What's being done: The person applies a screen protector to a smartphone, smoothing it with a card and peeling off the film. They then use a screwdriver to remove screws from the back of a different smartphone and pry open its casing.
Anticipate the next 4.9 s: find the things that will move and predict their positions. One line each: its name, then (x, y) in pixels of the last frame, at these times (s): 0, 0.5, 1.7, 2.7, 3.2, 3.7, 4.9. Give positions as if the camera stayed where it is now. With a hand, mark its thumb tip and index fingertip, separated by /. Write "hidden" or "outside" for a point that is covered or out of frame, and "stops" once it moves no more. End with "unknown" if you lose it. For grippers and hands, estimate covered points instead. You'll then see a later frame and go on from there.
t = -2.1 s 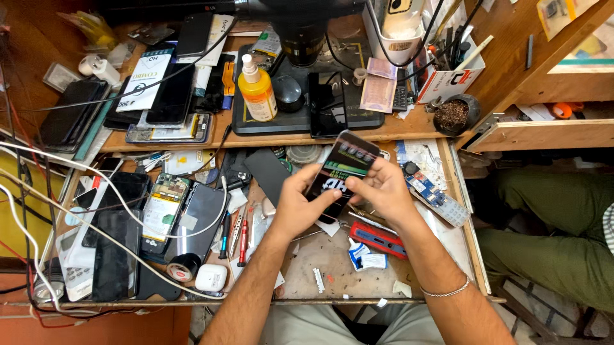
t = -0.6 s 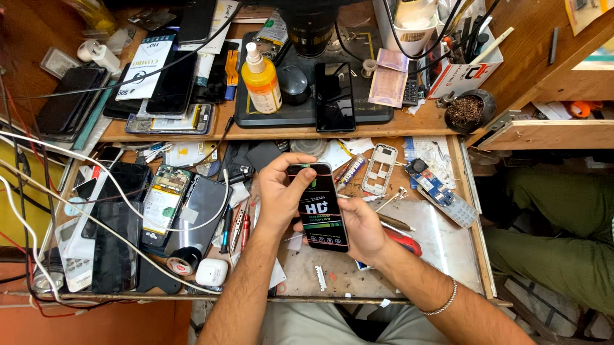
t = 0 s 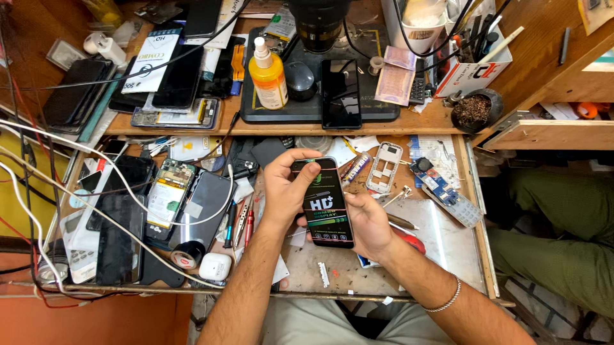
smartphone with HD+ screen film: (322, 202) (352, 179) (370, 168) (391, 156) (393, 151) (380, 155) (371, 155)
left hand: (318, 166)/(318, 158) (347, 208)/(312, 130) (372, 229)/(343, 146) outside (421, 301)/(422, 293) (378, 226)/(352, 153) (377, 215)/(358, 153)
right hand: (348, 192)/(308, 196) (382, 161)/(330, 162) (419, 148)/(356, 148) (390, 161)/(386, 149) (382, 168)/(387, 146) (384, 170)/(384, 146) (391, 168)/(376, 140)

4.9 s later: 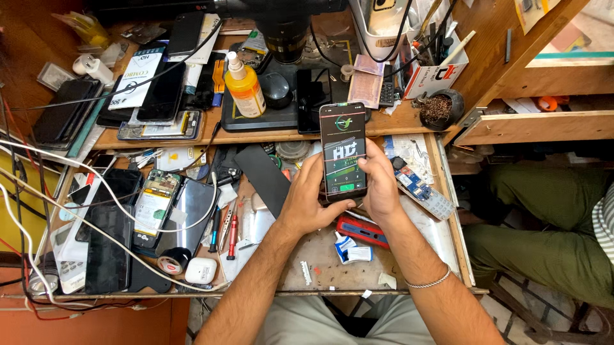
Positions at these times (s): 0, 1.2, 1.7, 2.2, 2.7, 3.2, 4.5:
smartphone with HD+ screen film: (343, 151) (317, 178) (315, 181) stops
left hand: (353, 206)/(331, 150) (300, 173)/(303, 130) (296, 176)/(305, 130) (299, 185)/(307, 129) (297, 189)/(309, 130) (301, 188)/(306, 130) (297, 184)/(303, 131)
right hand: (362, 162)/(348, 137) (314, 210)/(310, 166) (314, 211)/(309, 165) (322, 197)/(313, 163) (323, 198)/(313, 162) (325, 197)/(312, 161) (331, 182)/(310, 164)

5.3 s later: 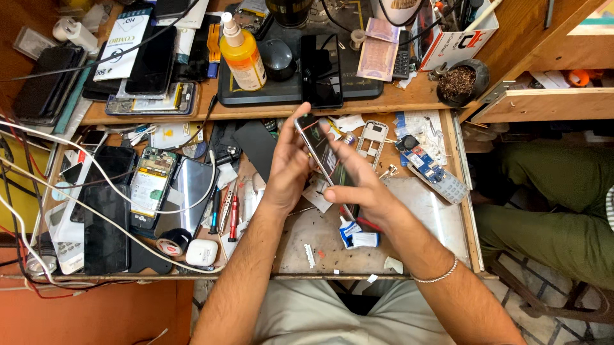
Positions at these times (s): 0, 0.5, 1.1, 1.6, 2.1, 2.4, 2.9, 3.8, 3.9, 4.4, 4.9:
smartphone with HD+ screen film: (324, 163) (336, 160) (300, 134) (301, 137) (319, 138) (336, 147) (318, 147) (316, 148) (318, 151) (327, 158) (315, 148)
thin silver craft knife: hidden (366, 200) (376, 201) (379, 200) (461, 161) (414, 168) (412, 165) (406, 191) (413, 184) (396, 164) (414, 187)
left hand: (305, 153)/(305, 104) (318, 173)/(327, 145) (306, 146)/(307, 139) (310, 150)/(310, 137) (333, 152)/(320, 117) (345, 172)/(350, 156) (327, 158)/(308, 120) (336, 165)/(301, 110) (336, 166)/(305, 112) (326, 168)/(319, 111) (329, 163)/(284, 101)
right hand: (324, 198)/(319, 141) (364, 186)/(337, 119) (405, 209)/(401, 203) (399, 208)/(404, 200) (410, 171)/(412, 163) (373, 169)/(376, 161) (373, 163)/(376, 158) (356, 175)/(364, 172) (359, 173)/(366, 169) (363, 169)/(364, 163) (357, 174)/(367, 169)

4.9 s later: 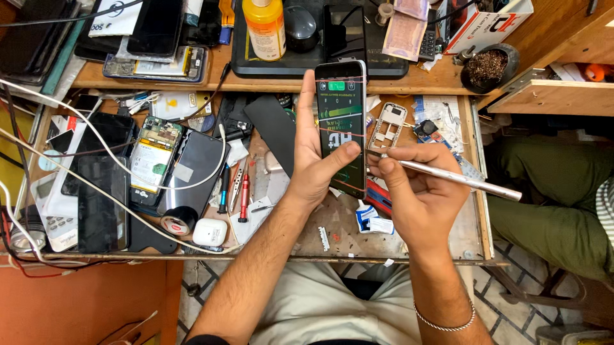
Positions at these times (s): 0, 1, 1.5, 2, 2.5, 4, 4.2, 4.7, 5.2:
smartphone with HD+ screen film: (342, 127) (344, 127) (347, 131) (351, 132) (361, 139) (360, 150) (355, 145) stops
thin silver craft knife: (446, 175) (423, 194) (456, 163) (456, 178) (435, 195) (436, 184) (434, 180) (430, 175) (428, 180)
left hand: (359, 145)/(309, 74) (368, 145)/(331, 98) (368, 147)/(339, 102) (371, 149)/(345, 100) (376, 154)/(357, 104) (378, 158)/(368, 105) (371, 154)/(355, 101) (349, 134)/(352, 99) (349, 133)/(349, 98)

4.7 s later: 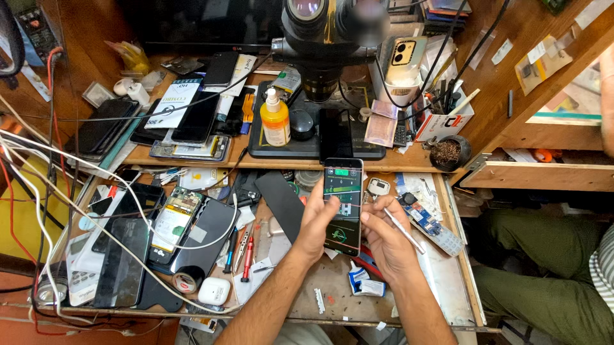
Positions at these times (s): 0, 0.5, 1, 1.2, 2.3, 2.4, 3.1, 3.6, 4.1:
smartphone with HD+ screen film: (342, 206) (341, 205) (343, 205) (342, 203) (343, 218) (349, 223) (340, 193) (325, 201) (324, 204)
thin silver craft knife: (403, 230) (400, 234) (400, 234) (401, 233) (381, 235) (383, 231) (383, 231) hidden hidden
left hand: (337, 198)/(340, 172) (337, 198)/(338, 172) (331, 195)/(339, 171) (328, 192)/(337, 170) (323, 194)/(339, 180) (330, 198)/(343, 181) (288, 176)/(315, 169) (286, 180)/(318, 167) (287, 179)/(313, 159)
right hand: (366, 215)/(377, 208) (363, 222)/(375, 209) (364, 223)/(374, 210) (368, 225)/(376, 210) (386, 222)/(391, 217) (396, 197)/(387, 189) (378, 193)/(371, 185) (341, 240)/(332, 212) (339, 245)/(325, 215)

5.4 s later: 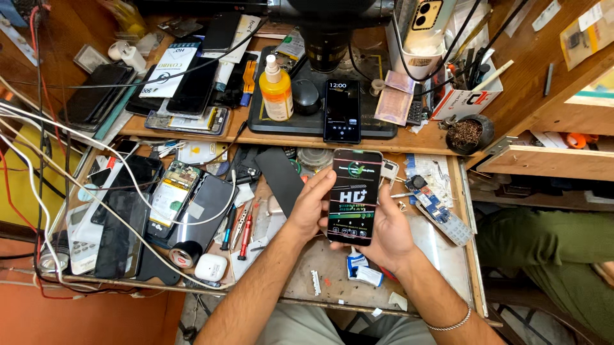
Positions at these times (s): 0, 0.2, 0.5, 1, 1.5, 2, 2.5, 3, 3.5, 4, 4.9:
smartphone with HD+ screen film: (354, 196) (357, 198) (360, 196) (367, 194) (367, 194) (375, 179) (367, 185) (388, 184) (383, 185) (354, 199) (359, 194)
left hand: (333, 172)/(350, 167) (337, 172)/(352, 160) (337, 173)/(354, 161) (341, 179)/(350, 155) (349, 188)/(348, 153) (361, 200)/(366, 185) (350, 189)/(358, 176) (325, 166)/(327, 156) (332, 173)/(332, 162) (348, 187)/(358, 187) (361, 205)/(359, 161)
right hand: (389, 183)/(335, 187) (382, 183)/(335, 188) (384, 182)/(341, 184) (395, 183)/(348, 180) (395, 185)/(357, 178) (377, 188)/(387, 163) (382, 190)/(372, 176) (388, 194)/(359, 188) (382, 197)/(355, 187) (366, 196)/(348, 209) (375, 208)/(391, 167)

